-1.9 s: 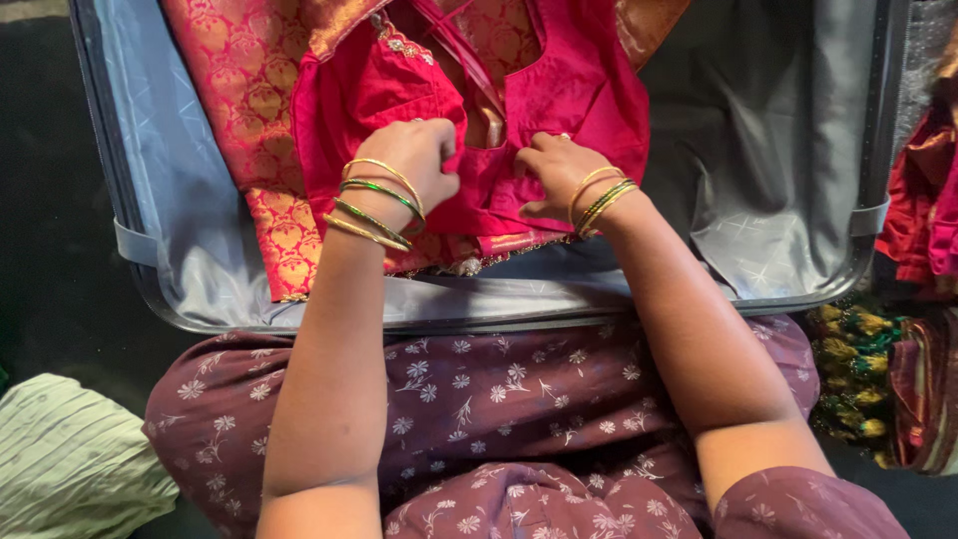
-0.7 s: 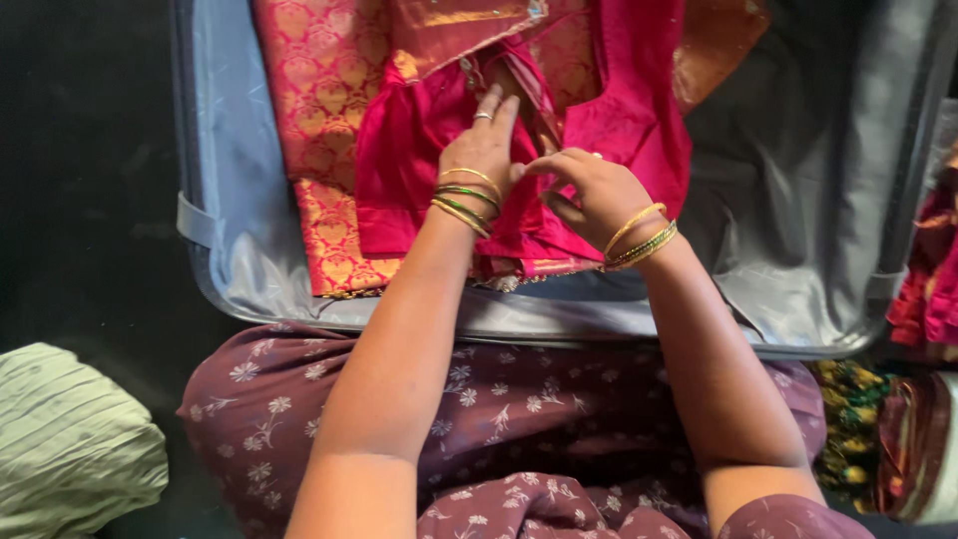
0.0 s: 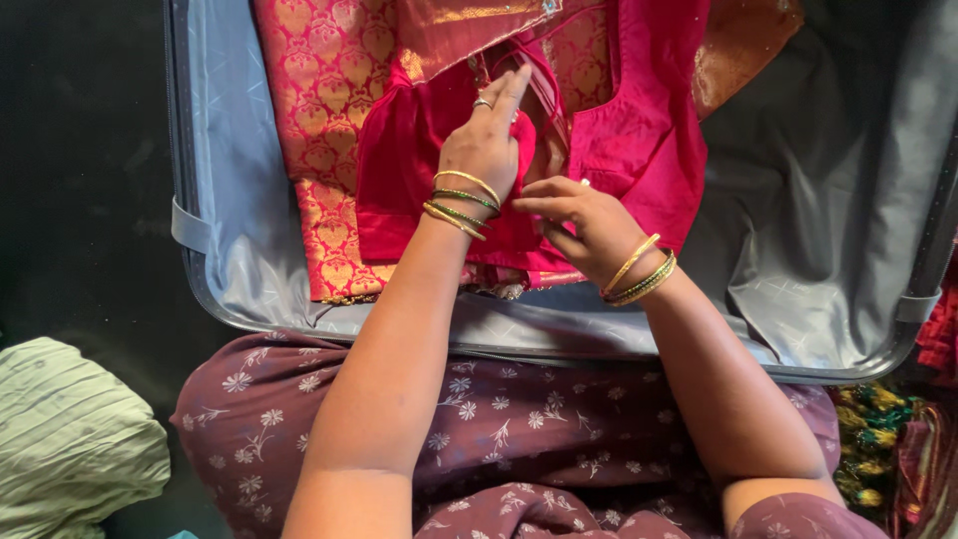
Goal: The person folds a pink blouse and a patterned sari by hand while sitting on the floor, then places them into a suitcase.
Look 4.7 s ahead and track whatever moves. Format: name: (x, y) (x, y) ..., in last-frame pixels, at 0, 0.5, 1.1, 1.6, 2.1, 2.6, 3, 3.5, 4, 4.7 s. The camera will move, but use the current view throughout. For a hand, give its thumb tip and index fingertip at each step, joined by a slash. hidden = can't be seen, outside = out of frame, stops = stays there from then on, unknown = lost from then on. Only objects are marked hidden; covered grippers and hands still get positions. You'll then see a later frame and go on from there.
pink blouse with gold sleeves: (531, 147) (533, 144) (535, 139) (539, 136) (539, 138) (538, 141) (541, 143) (540, 163) (529, 177) (581, 175)
left hand: (505, 136)/(522, 65) (512, 156)/(524, 88) (507, 127)/(522, 100) (524, 142)/(538, 102) (520, 134)/(526, 119) (510, 111)/(505, 100) (527, 131)/(522, 115) (544, 138)/(545, 123) (550, 138)/(553, 106) (568, 174)/(586, 149)
right hand: (544, 230)/(514, 205) (557, 219)/(533, 209) (589, 166)/(576, 86) (563, 178)/(578, 165) (556, 223)/(562, 209) (564, 226)/(568, 216) (561, 187)/(572, 172) (568, 174)/(570, 131) (551, 182)/(555, 154) (618, 161)/(593, 132)

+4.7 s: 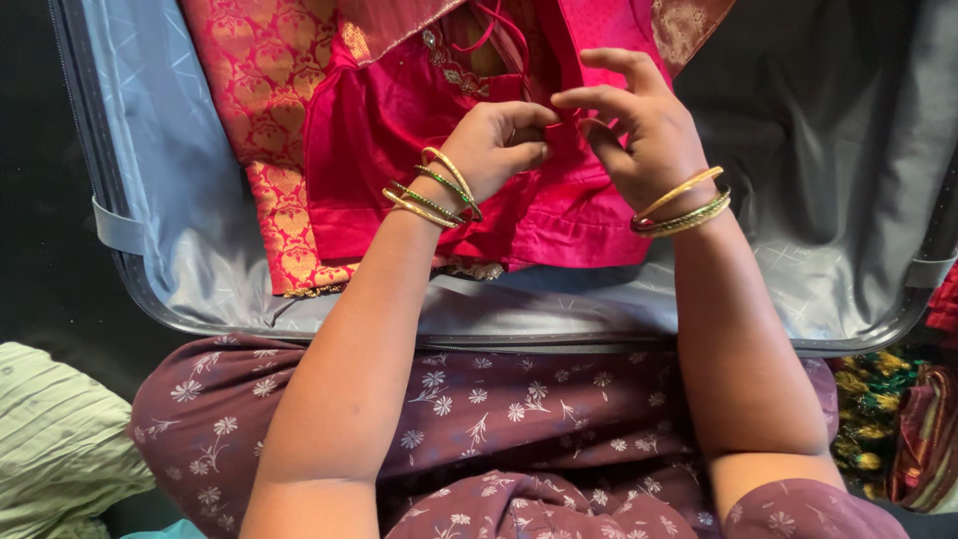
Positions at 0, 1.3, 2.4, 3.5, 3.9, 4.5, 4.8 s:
pink blouse with gold sleeves: (557, 150) (551, 170) (535, 147) (534, 141) (541, 154) (539, 166) (539, 166)
left hand: (544, 149)/(561, 120) (551, 147)/(553, 147) (518, 114)/(496, 34) (532, 99)/(528, 132) (538, 134)/(535, 122) (547, 135)/(544, 115) (540, 136)/(541, 107)
right hand: (594, 132)/(566, 102) (580, 132)/(582, 120) (614, 144)/(600, 132) (681, 109)/(667, 107) (687, 106)/(671, 104) (577, 137)/(585, 122) (590, 121)/(585, 107)

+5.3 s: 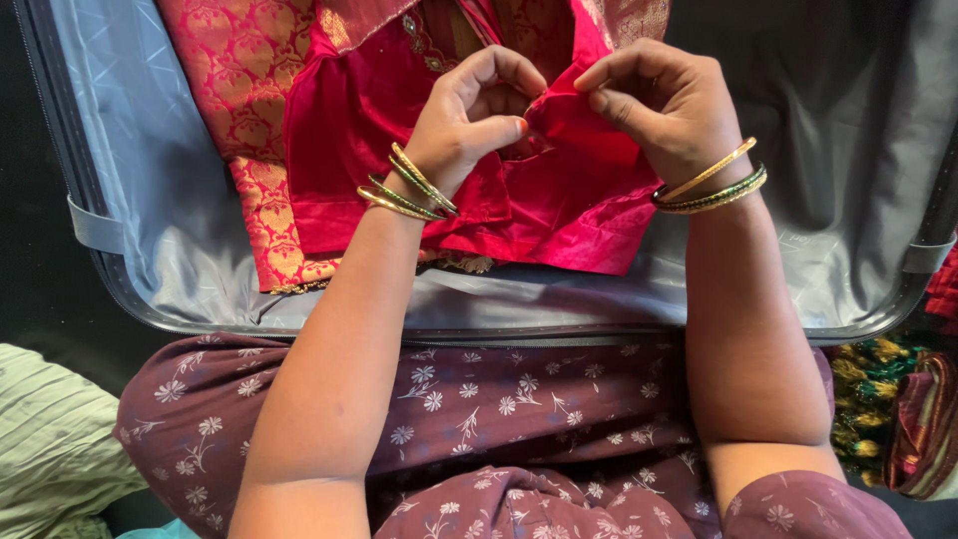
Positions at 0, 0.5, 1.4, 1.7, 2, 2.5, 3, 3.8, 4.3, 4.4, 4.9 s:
pink blouse with gold sleeves: (531, 162) (526, 163) (538, 149) (536, 157) (538, 157) (534, 161) (528, 161) (546, 155) (511, 137) (511, 129) (512, 159)
left hand: (519, 123)/(532, 85) (546, 124)/(546, 77) (548, 100)/(549, 77) (558, 114)/(565, 102) (555, 120)/(547, 110) (541, 115)/(537, 109) (538, 94)/(539, 93) (558, 111)/(553, 70) (495, 55)/(483, 48) (481, 55)/(471, 46) (534, 100)/(558, 89)
right hand: (596, 101)/(589, 84) (583, 119)/(581, 103) (600, 100)/(598, 54) (616, 74)/(622, 82) (614, 73)/(617, 77) (616, 72)/(619, 74) (621, 68)/(622, 70) (596, 114)/(620, 83) (574, 122)/(580, 107) (584, 113)/(590, 100) (578, 112)/(600, 56)

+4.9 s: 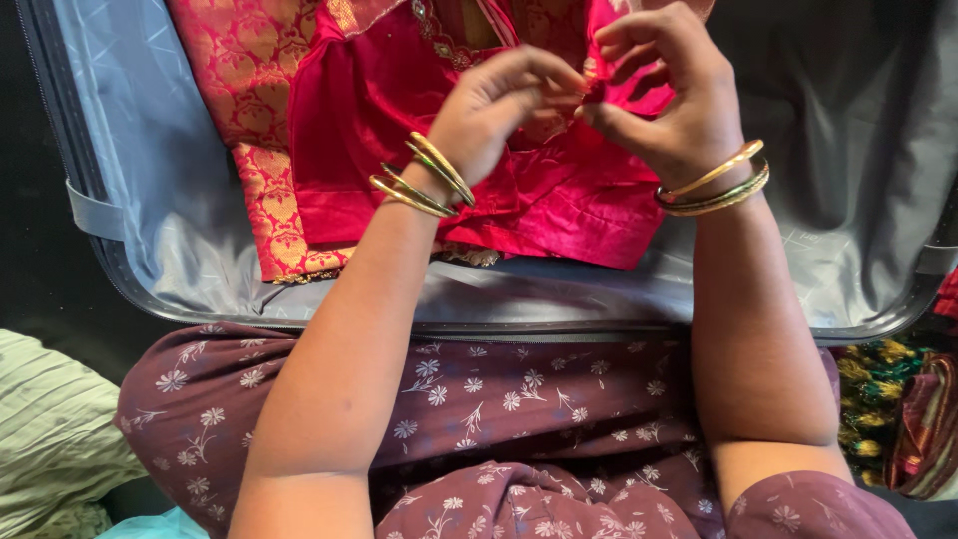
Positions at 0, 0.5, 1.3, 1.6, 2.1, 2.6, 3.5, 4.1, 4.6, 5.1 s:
pink blouse with gold sleeves: (521, 153) (496, 122) (497, 107) (502, 103) (496, 104) (498, 102) (501, 98) (504, 101) stops
left hand: (545, 92)/(570, 81) (451, 67)/(459, 45) (425, 43)/outside outside outside outside outside outside (484, 89)/(494, 22) (486, 67)/(478, 17)
right hand: (590, 105)/(615, 48) (679, 21)/(671, 17) (688, 15)/outside (616, 93)/(615, 61) (569, 169)/(532, 75) (552, 211)/(495, 140) (556, 204)/(507, 139) (554, 211)/(511, 147) (556, 216)/(503, 148) (538, 171)/(532, 120)

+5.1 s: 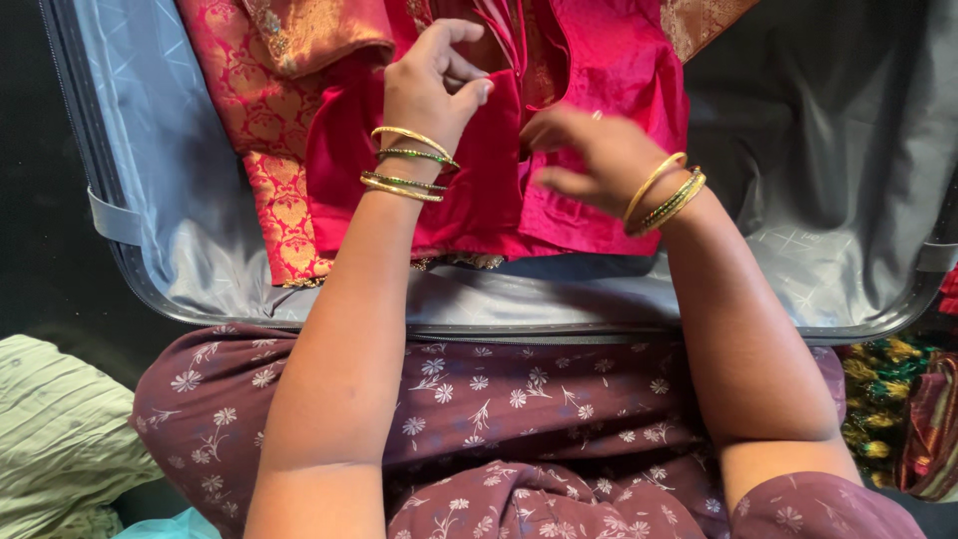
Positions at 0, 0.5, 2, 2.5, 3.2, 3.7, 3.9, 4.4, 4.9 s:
pink blouse with gold sleeves: (503, 120) (515, 148) (529, 169) (530, 170) (510, 129) (522, 130) (524, 130) (514, 129) (514, 129)
left hand: (483, 84)/(475, 37) (516, 103)/(531, 57) (519, 147)/(514, 141) (518, 149)/(513, 143) (469, 42)/(465, 45) (501, 117)/(511, 87) (506, 126)/(514, 93) (480, 72)/(478, 51) (483, 61)/(484, 46)
right hand: (535, 181)/(529, 133) (547, 149)/(548, 135) (555, 173)/(565, 151) (557, 165)/(558, 141) (534, 211)/(536, 189) (554, 154)/(552, 178) (555, 153)/(552, 176) (553, 215)/(556, 226) (552, 226)/(548, 232)

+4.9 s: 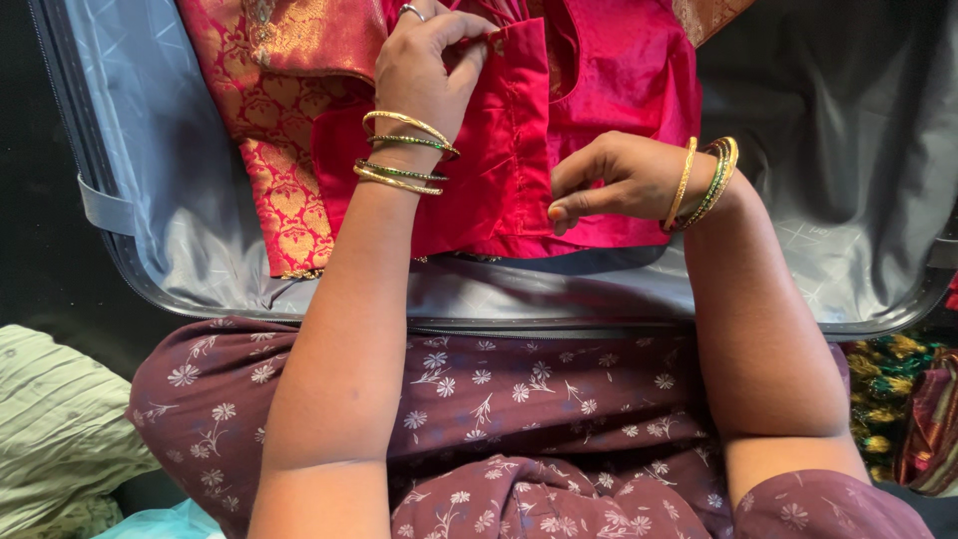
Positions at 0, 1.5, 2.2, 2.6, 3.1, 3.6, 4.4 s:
left hand: (485, 44)/(486, 28) (475, 9)/(475, 27) (454, 3)/(447, 9) (457, 5)/(450, 12) (460, 6)/(454, 11) (461, 6)/(455, 9) (461, 10)/(455, 17)
right hand: (555, 219)/(551, 225) (559, 166)/(553, 160) (578, 174)/(566, 136) (576, 172)/(569, 133) (573, 165)/(547, 142) (592, 83)/(589, 73) (578, 117)/(567, 106)

